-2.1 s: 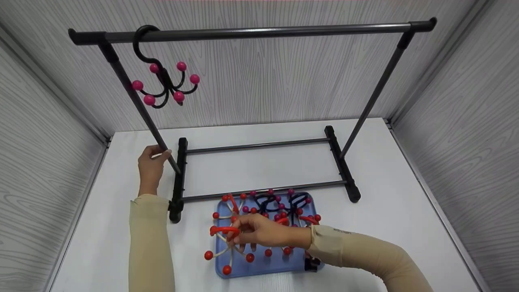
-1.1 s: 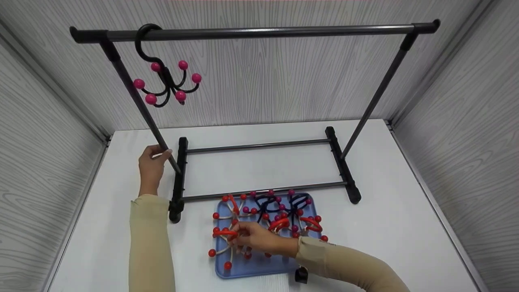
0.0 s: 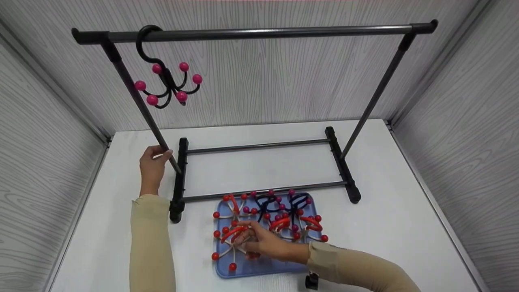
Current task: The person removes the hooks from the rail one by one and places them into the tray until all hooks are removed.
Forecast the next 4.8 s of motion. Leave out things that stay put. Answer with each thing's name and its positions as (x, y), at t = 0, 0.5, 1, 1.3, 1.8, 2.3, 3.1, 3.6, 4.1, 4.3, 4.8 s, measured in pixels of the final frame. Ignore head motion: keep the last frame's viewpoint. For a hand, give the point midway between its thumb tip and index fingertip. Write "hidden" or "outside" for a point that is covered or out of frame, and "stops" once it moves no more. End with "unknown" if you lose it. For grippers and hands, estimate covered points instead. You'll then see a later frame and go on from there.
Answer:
black multi-prong hanger with pink balls: (167, 79) (167, 79) (167, 79) (167, 79) (167, 79) (167, 79) (167, 79) (167, 79) (167, 79) (161, 78) (159, 72)
right hand: (237, 230) (242, 230) (240, 195) (236, 153) (234, 102) (214, 76) (168, 60) (156, 56) (143, 57) (144, 58) (143, 47)

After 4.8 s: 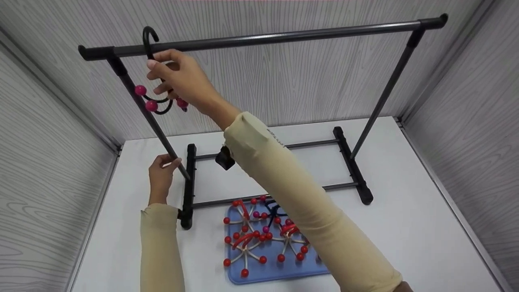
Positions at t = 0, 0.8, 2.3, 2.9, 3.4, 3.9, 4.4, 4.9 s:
black multi-prong hanger with pink balls: (165, 83) (183, 109) (256, 197) (266, 235) (260, 246) (264, 256) (271, 261) (272, 255)
right hand: (148, 59) (170, 87) (246, 180) (261, 230) (260, 240) (268, 249) (272, 254) (273, 248)

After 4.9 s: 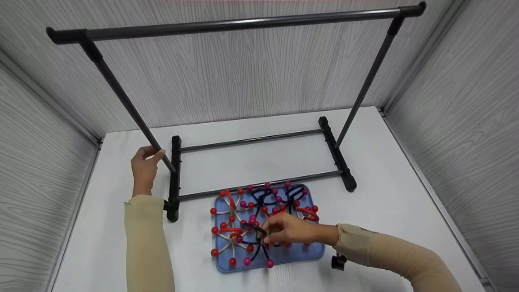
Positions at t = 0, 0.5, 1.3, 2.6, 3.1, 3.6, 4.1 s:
right hand: (259, 235) (259, 237) (258, 248) (261, 245) (261, 240) (262, 235) (266, 231)

